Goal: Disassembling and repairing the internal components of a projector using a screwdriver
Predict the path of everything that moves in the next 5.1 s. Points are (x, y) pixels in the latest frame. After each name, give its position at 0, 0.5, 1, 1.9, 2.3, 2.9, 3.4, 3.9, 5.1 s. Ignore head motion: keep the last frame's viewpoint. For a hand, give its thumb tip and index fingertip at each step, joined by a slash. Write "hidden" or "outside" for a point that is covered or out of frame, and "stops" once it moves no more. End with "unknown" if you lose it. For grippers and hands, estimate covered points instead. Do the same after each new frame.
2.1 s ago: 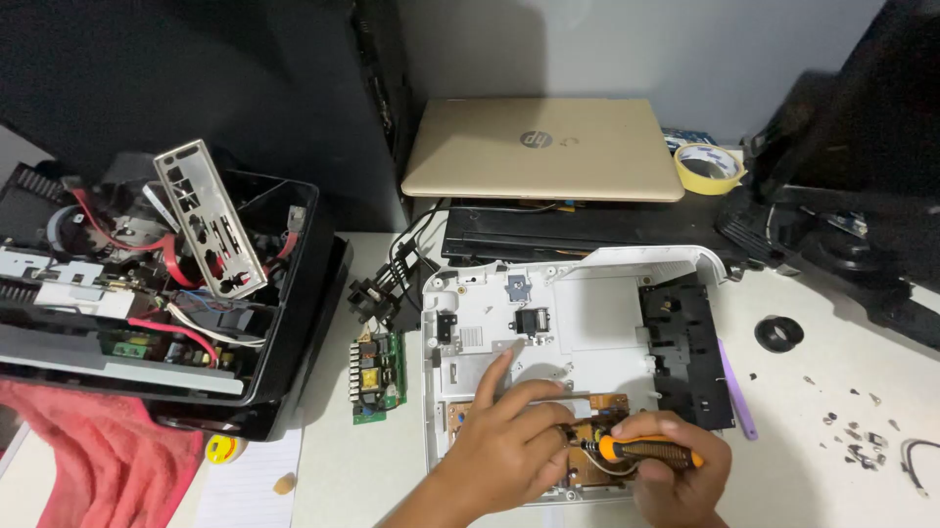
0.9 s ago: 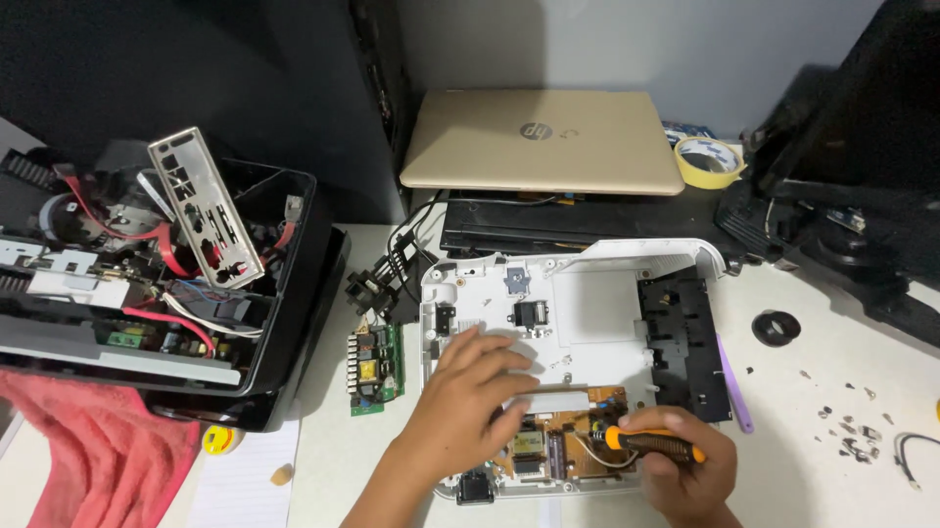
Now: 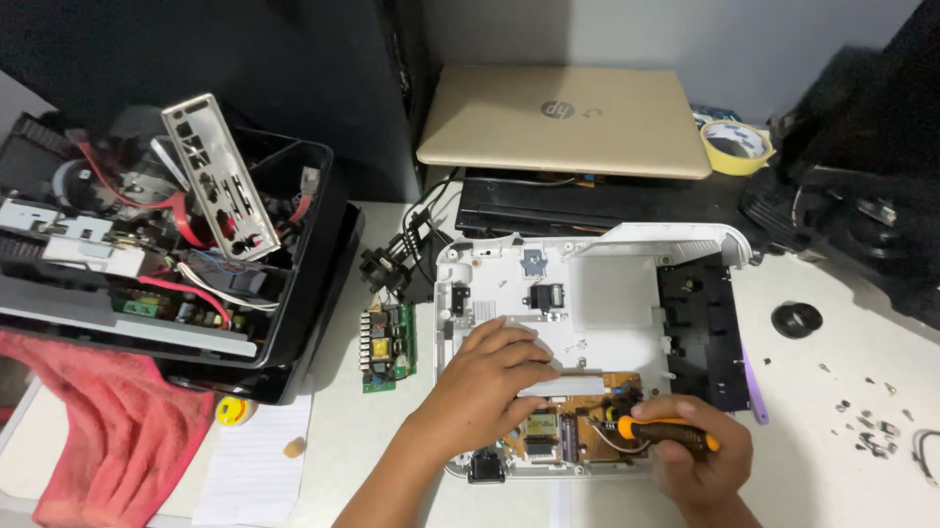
orange and black screwdriver: (658, 431) (742, 427) (752, 425) (709, 387) (667, 386) (638, 364) (636, 439) (634, 510) (628, 426)
open white projector chassis: (587, 355) (584, 355) (583, 356) (582, 358) (584, 360) (577, 336) (582, 337) (575, 351) (584, 349)
left hand: (543, 402)/(558, 374) (517, 353)/(534, 341) (547, 380)/(552, 364) (552, 385)/(556, 370) (565, 409)/(557, 369) (565, 392)/(553, 370) (570, 387)/(559, 363) (561, 403)/(553, 370) (573, 394)/(559, 386)
right hand: (673, 447)/(684, 403) (770, 457)/(805, 418) (774, 422)/(800, 403) (688, 409)/(725, 365) (646, 410)/(678, 387) (635, 381)/(636, 347) (667, 408)/(663, 386) (668, 524)/(637, 494) (642, 432)/(651, 413)

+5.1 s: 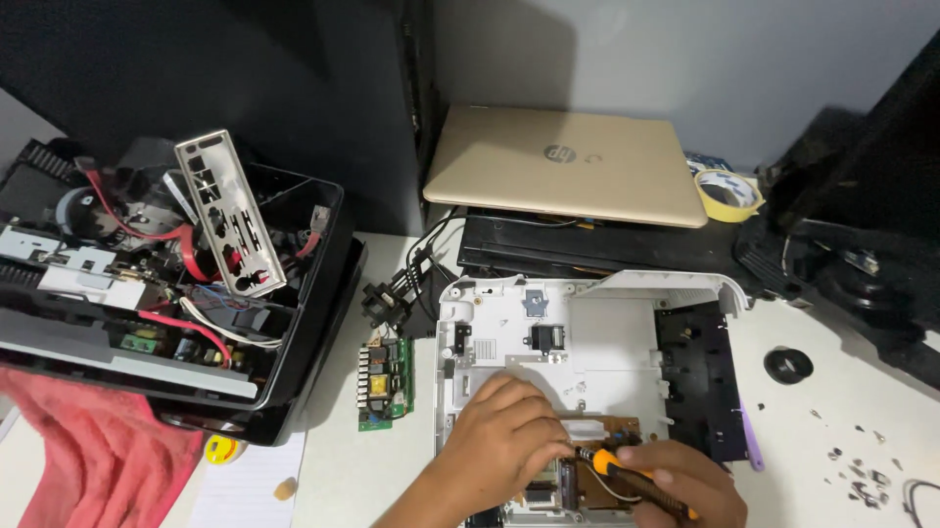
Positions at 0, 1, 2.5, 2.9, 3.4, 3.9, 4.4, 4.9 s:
orange and black screwdriver: (632, 480) (619, 488) (625, 383) (604, 351) (591, 358) (593, 390) stops
left hand: (576, 445)/(562, 436) (576, 452)/(554, 443) (574, 467)/(563, 375) (573, 464)/(559, 378) (482, 386)/(478, 418) (491, 371)/(486, 413) (514, 378)/(494, 418) (494, 376)/(524, 360)
right hand: (645, 486)/(656, 469) (645, 518)/(638, 482) (643, 408)/(646, 380) (623, 372)/(615, 335) (599, 371)/(585, 335) (618, 405)/(608, 373) stops

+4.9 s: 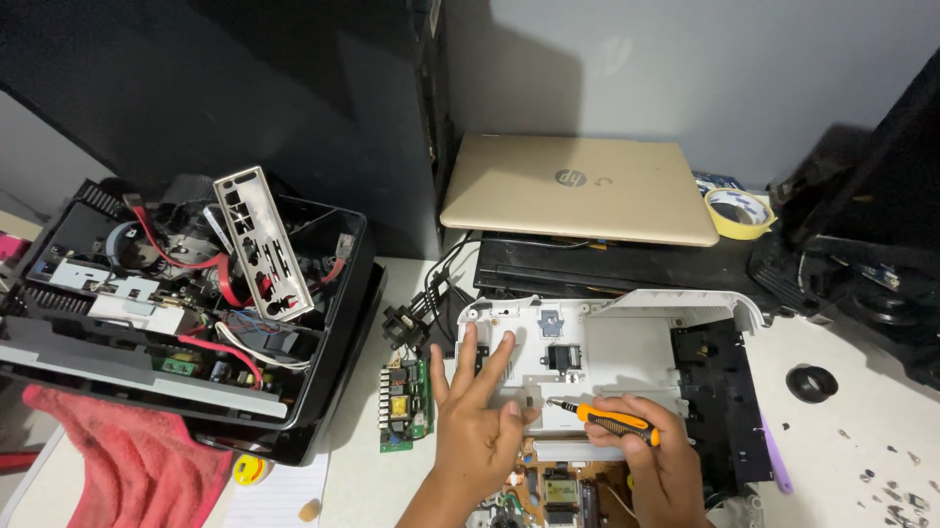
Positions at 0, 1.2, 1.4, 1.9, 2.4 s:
orange and black screwdriver: (608, 419) (607, 424) (610, 425) (833, 455) outside
left hand: (512, 400)/(541, 385) (542, 411)/(547, 417) (543, 412)/(550, 413) (545, 420)/(550, 384) (549, 413)/(550, 385)
right hand: (631, 432)/(621, 400) (630, 438)/(617, 402) (632, 441)/(622, 404) (868, 491)/(797, 424) outside

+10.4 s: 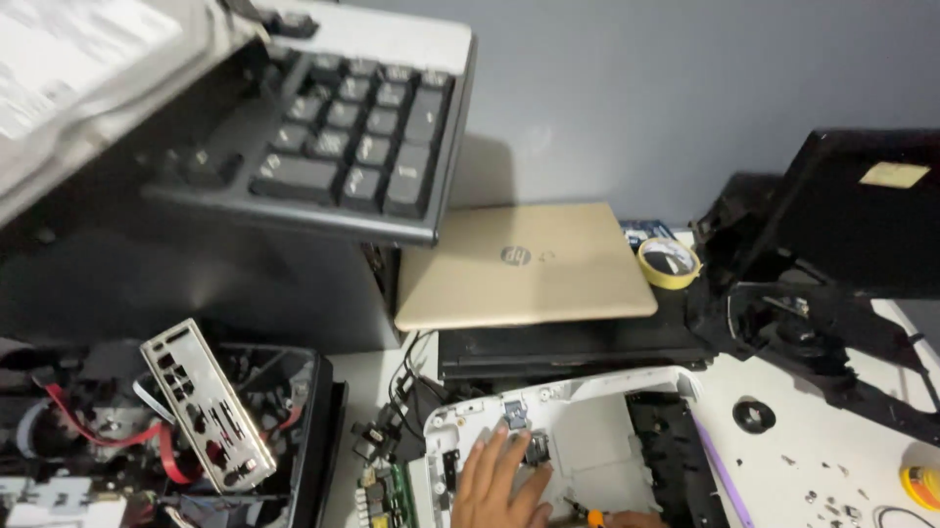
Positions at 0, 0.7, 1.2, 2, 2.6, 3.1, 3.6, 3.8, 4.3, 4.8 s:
orange and black screwdriver: (598, 518) outside outside (603, 515) (619, 502) (610, 522) outside (596, 523) outside (605, 527)
open white projector chassis: (567, 469) (577, 512) (577, 497) outside outside (583, 527) stops
left hand: (545, 503)/(547, 469) outside/(544, 515) outside/(542, 509) outside/(542, 512) stops
right hand: (608, 523)/(601, 498) outside outside/(614, 517) outside/(604, 504) (613, 520)/(635, 489) outside/(602, 510) outside/(588, 525) outside/(588, 514) outside/(594, 522) outside/(591, 518)

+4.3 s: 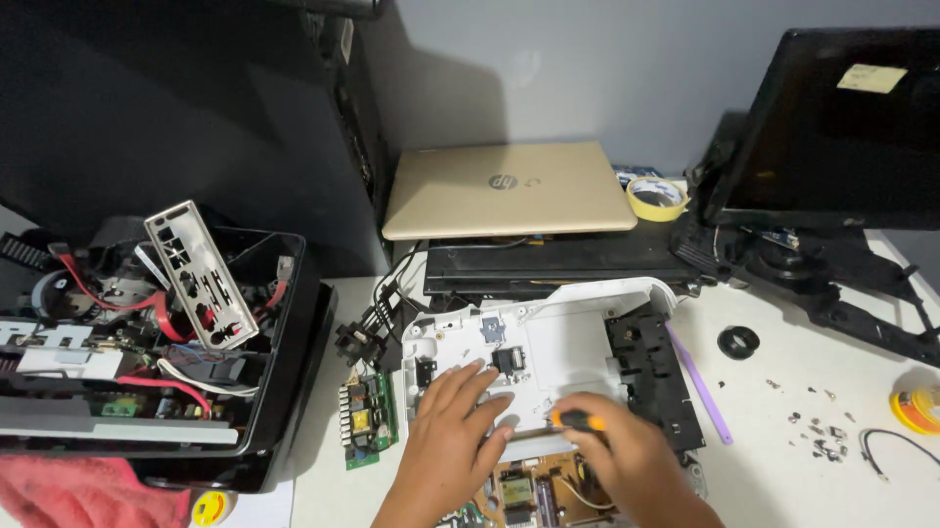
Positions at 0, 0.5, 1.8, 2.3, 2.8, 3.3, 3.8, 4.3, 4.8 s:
orange and black screwdriver: (579, 419) (577, 429) (840, 376) (727, 413) hidden hidden hidden (686, 432) (681, 421)
purple toothbrush: (702, 386) (702, 386) (702, 386) (702, 386) (684, 354) (713, 379) (722, 361) (729, 377) (728, 369)
open white projector chassis: (546, 408) (548, 403) (548, 374) (549, 379) (545, 386) (541, 395) (546, 393) (533, 399) (540, 406)
left hand: (507, 428)/(509, 399) (508, 426)/(510, 399) (519, 430)/(517, 401) (532, 450)/(518, 397) (525, 457)/(512, 401) (528, 456)/(516, 401) (524, 452)/(515, 398) (506, 457)/(501, 402) (539, 473)/(547, 381)
right hand: (571, 434)/(561, 408) (569, 440)/(562, 417) (840, 373)/(888, 346) (722, 401)/(722, 362) (695, 398)/(700, 383) (734, 414)/(733, 403) (674, 409)/(667, 378) (725, 415)/(715, 397) (673, 440)/(673, 394)

